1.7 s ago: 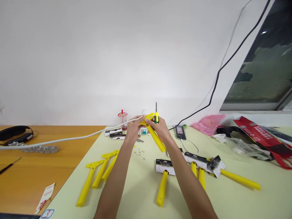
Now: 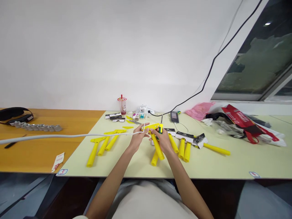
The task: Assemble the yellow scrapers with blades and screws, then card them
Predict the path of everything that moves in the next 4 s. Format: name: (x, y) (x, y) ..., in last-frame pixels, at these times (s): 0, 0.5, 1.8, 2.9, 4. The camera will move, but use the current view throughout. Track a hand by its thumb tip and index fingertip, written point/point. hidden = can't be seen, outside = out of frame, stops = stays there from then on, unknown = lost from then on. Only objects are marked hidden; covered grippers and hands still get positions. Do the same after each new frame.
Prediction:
yellow plastic scraper: (155, 140) (153, 142) (149, 148) stops
green and yellow screwdriver: (161, 126) (159, 128) (157, 134) stops
left hand: (151, 128)/(150, 124) (147, 133)/(144, 123) (135, 131)/(135, 130) (138, 134)/(135, 131) (137, 134)/(135, 131)
right hand: (149, 128)/(155, 130) (146, 132)/(153, 132) (142, 137)/(148, 135) (141, 138)/(146, 132) (142, 138)/(149, 136)

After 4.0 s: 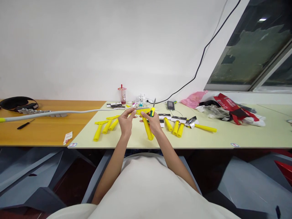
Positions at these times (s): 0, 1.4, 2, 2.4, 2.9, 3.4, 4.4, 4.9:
yellow plastic scraper: (146, 122) (147, 123) (147, 121) (154, 116) (156, 116) (157, 118) (155, 115) (152, 116)
green and yellow screwdriver: (153, 109) (154, 110) (156, 109) (164, 107) (166, 106) (167, 110) (165, 109) (165, 109)
left hand: (137, 109)/(135, 109) (135, 109)/(134, 108) (132, 109)/(134, 109) (138, 119)/(138, 117) (140, 116)/(139, 117) (144, 119)/(142, 119) (155, 121)/(157, 107) (152, 118)/(156, 107)
right hand: (141, 112)/(147, 113) (141, 111)/(149, 114) (144, 110)/(150, 113) (153, 104)/(158, 108) (153, 105)/(160, 109) (156, 106)/(161, 111) (155, 107)/(160, 112) (153, 109)/(160, 111)

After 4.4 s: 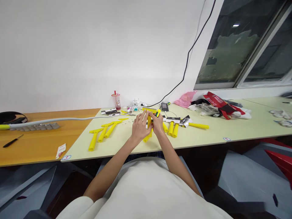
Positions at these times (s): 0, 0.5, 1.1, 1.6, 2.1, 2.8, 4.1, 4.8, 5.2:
yellow plastic scraper: (149, 119) (146, 120) (131, 116) (125, 122) (128, 123) (129, 123) (138, 127) stops
green and yellow screwdriver: (158, 112) (157, 112) (151, 114) (144, 119) (145, 120) (146, 119) (156, 108) (151, 110) (150, 110)
left hand: (150, 124)/(150, 110) (147, 121)/(150, 111) (136, 115)/(130, 105) (127, 124)/(119, 109) (130, 124)/(125, 110) (132, 124)/(126, 110) (140, 125)/(136, 118) (142, 127)/(139, 118) (142, 126)/(139, 118)
right hand: (148, 111)/(153, 115) (147, 113)/(154, 114) (150, 108)/(148, 117) (142, 119)/(146, 118) (142, 119)/(145, 117) (144, 118)/(146, 116) (155, 105)/(159, 104) (149, 107)/(153, 106) (148, 108)/(152, 106)

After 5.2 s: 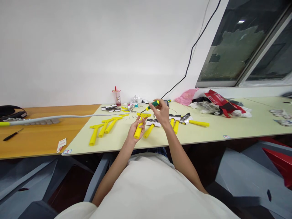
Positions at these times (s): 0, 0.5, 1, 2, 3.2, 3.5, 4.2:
right hand: (149, 104)/(153, 102) (149, 103)/(153, 102) (151, 103)/(154, 102) (151, 102)/(155, 101) (151, 103)/(153, 91) (152, 103)/(153, 91) (150, 104)/(150, 93)

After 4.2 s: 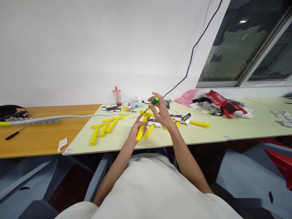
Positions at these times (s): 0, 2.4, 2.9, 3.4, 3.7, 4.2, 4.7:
green and yellow screwdriver: (152, 104) hidden hidden (167, 114) (165, 112) (162, 111) (157, 106)

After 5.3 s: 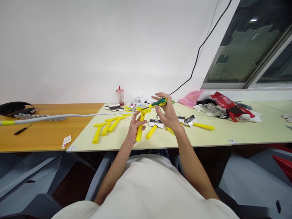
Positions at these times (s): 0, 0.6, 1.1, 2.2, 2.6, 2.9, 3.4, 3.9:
yellow plastic scraper: (141, 122) (141, 121) (141, 121) (130, 118) (131, 118) (131, 118) (136, 122) (142, 125)
green and yellow screwdriver: (155, 104) (159, 105) (156, 106) (147, 111) (147, 112) (149, 111) (160, 105) (162, 106)
left hand: (146, 123)/(140, 112) (146, 122)/(139, 111) (146, 121)/(139, 111) (134, 117)/(127, 107) (134, 118)/(126, 105) (134, 118)/(127, 106) (139, 120)/(134, 113) (144, 123)/(141, 116)
right hand: (155, 106)/(157, 97) (156, 106)/(159, 102) (153, 107)/(156, 103) (145, 108)/(148, 109) (145, 110)/(149, 110) (146, 108)/(150, 109) (158, 102)/(162, 102) (160, 102)/(164, 102)

